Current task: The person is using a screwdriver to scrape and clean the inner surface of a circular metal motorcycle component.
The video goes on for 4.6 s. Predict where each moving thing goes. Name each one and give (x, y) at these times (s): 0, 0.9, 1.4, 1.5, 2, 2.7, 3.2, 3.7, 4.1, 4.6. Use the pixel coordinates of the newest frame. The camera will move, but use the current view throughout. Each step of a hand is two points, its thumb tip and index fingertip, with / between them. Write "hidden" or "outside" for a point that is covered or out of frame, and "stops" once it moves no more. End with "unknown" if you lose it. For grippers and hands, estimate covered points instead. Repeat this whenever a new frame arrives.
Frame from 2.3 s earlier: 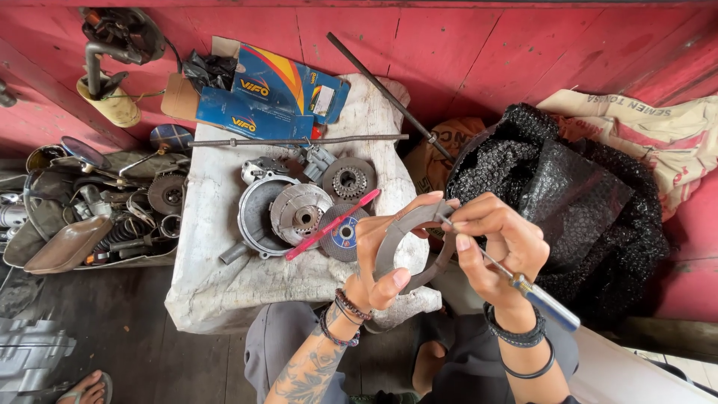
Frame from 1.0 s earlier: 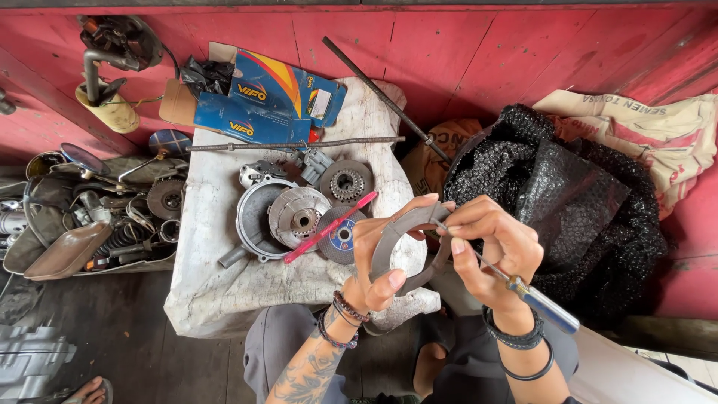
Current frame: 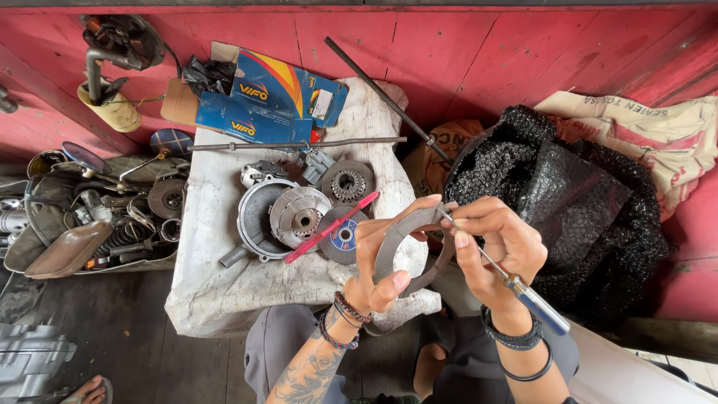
grey-brown clutch friction ring: (415, 250) (414, 249) (413, 250) (412, 251) (412, 250) (410, 250) (411, 247) (418, 251) (429, 256) (425, 252)
blue-handled screwdriver: (506, 276) (503, 274) (504, 279) (506, 281) (500, 274) (503, 284) (505, 284) (597, 272) (539, 287) (492, 292)
left hand: (412, 281)/(440, 200) (413, 280)/(440, 201) (410, 281)/(438, 203) (410, 281)/(439, 202) (410, 282)/(438, 204) (407, 280)/(438, 202) (402, 270)/(445, 211) (380, 257)/(441, 203) (385, 250)/(459, 224) (395, 252)/(459, 206)
right hand: (459, 227)/(456, 229) (459, 224)/(457, 225) (456, 225)/(455, 228) (454, 227)/(454, 229) (456, 223)/(454, 224) (451, 232)/(451, 237) (447, 234)/(449, 240) (553, 228)/(558, 220) (489, 242)/(497, 236) (441, 243)/(442, 242)

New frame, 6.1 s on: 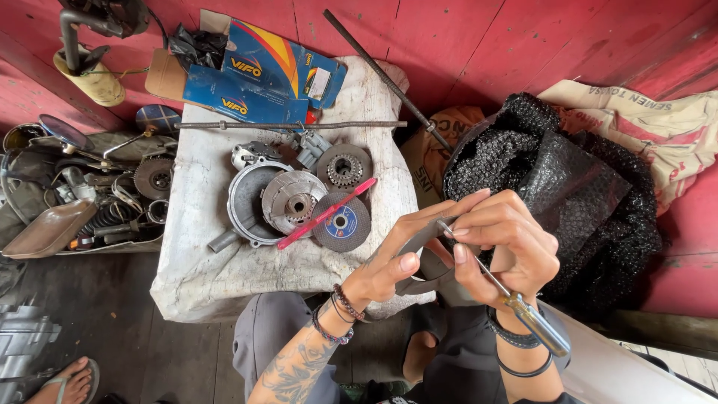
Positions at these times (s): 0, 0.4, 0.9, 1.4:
left hand: (416, 261)/(484, 206) (421, 269)/(474, 202) (423, 269)/(471, 204) (424, 277)/(474, 208)

